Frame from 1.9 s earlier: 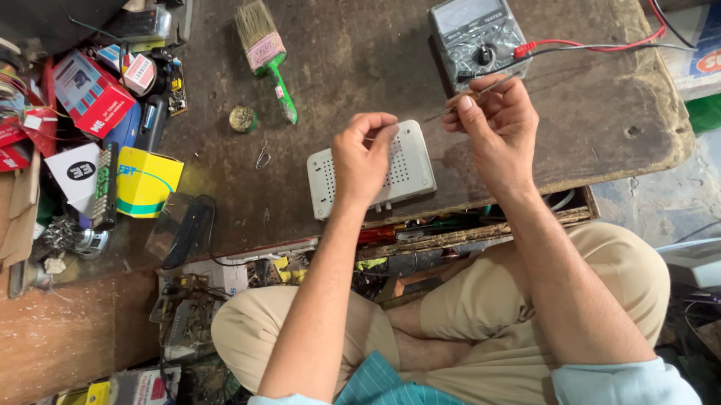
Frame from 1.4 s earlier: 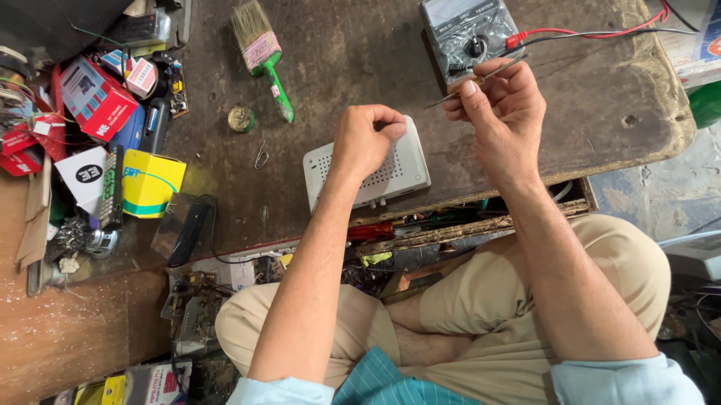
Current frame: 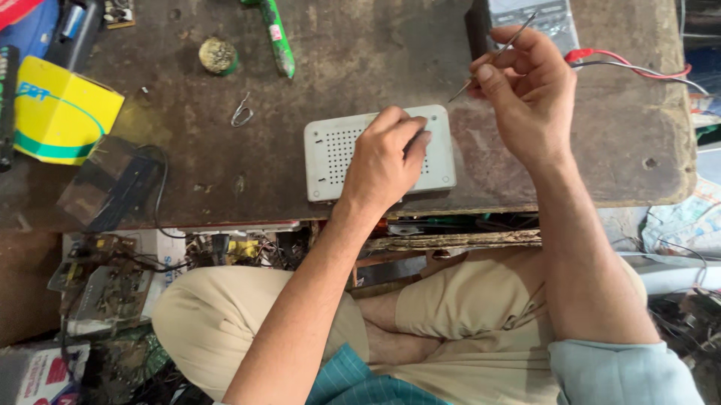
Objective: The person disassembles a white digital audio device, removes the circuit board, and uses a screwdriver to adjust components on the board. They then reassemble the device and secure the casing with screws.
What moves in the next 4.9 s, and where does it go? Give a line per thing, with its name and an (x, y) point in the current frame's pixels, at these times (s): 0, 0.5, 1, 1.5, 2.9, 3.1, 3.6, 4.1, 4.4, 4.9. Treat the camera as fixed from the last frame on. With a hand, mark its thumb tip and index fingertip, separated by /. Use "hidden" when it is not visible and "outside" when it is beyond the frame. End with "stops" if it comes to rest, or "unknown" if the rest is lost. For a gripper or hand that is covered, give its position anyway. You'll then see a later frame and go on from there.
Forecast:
thin screwdriver with yellowish handle: (491, 60) (487, 66) (462, 76) (465, 75) (457, 83) (455, 82) (449, 95) (450, 85) stops
right hand: (485, 67)/(498, 35) (490, 68)/(515, 35) (458, 90)/(494, 24) (469, 87)/(470, 51) (448, 95)/(470, 43) (448, 92)/(469, 41) (443, 106)/(449, 86) (468, 82)/(464, 76) (453, 77)/(462, 69) (453, 92)/(487, 78)

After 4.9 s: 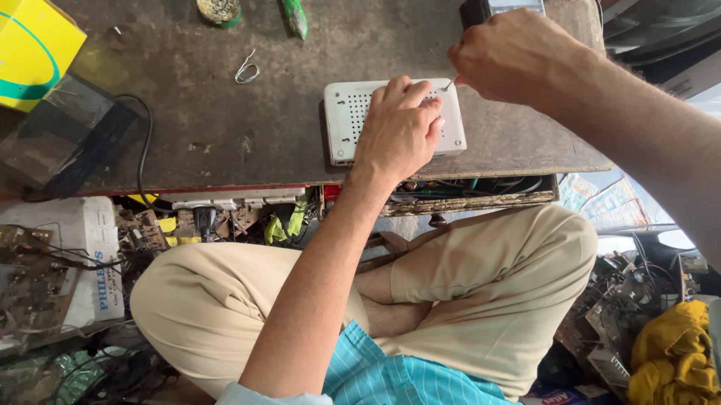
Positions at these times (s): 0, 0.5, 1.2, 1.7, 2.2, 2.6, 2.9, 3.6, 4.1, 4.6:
thin screwdriver with yellowish handle: (461, 71) (461, 71) (462, 73) (461, 78) (459, 79) (457, 79) stops
right hand: (461, 77)/(491, 67) (469, 67)/(473, 67) (480, 66)/(493, 71) (471, 76)/(479, 75) (474, 75)/(482, 77) (458, 81)/(482, 74) (469, 80)/(492, 77) (471, 78)/(496, 76) (470, 84)/(503, 78) (459, 85)/(481, 80)

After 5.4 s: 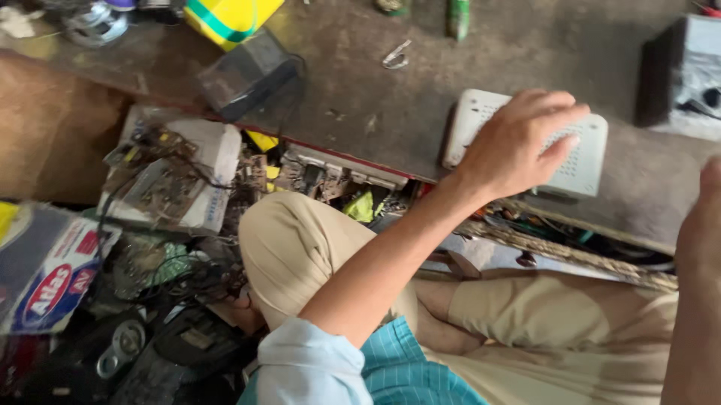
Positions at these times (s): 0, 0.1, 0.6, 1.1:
thin screwdriver with yellowish handle: (656, 168) (661, 174) (684, 204) (661, 207)
left hand: (566, 131)/(575, 105) (484, 77)/(485, 56) outside outside
right hand: (716, 172)/(688, 188) (693, 185)/(671, 196) (667, 190)/(666, 207) (650, 194)/(650, 214)

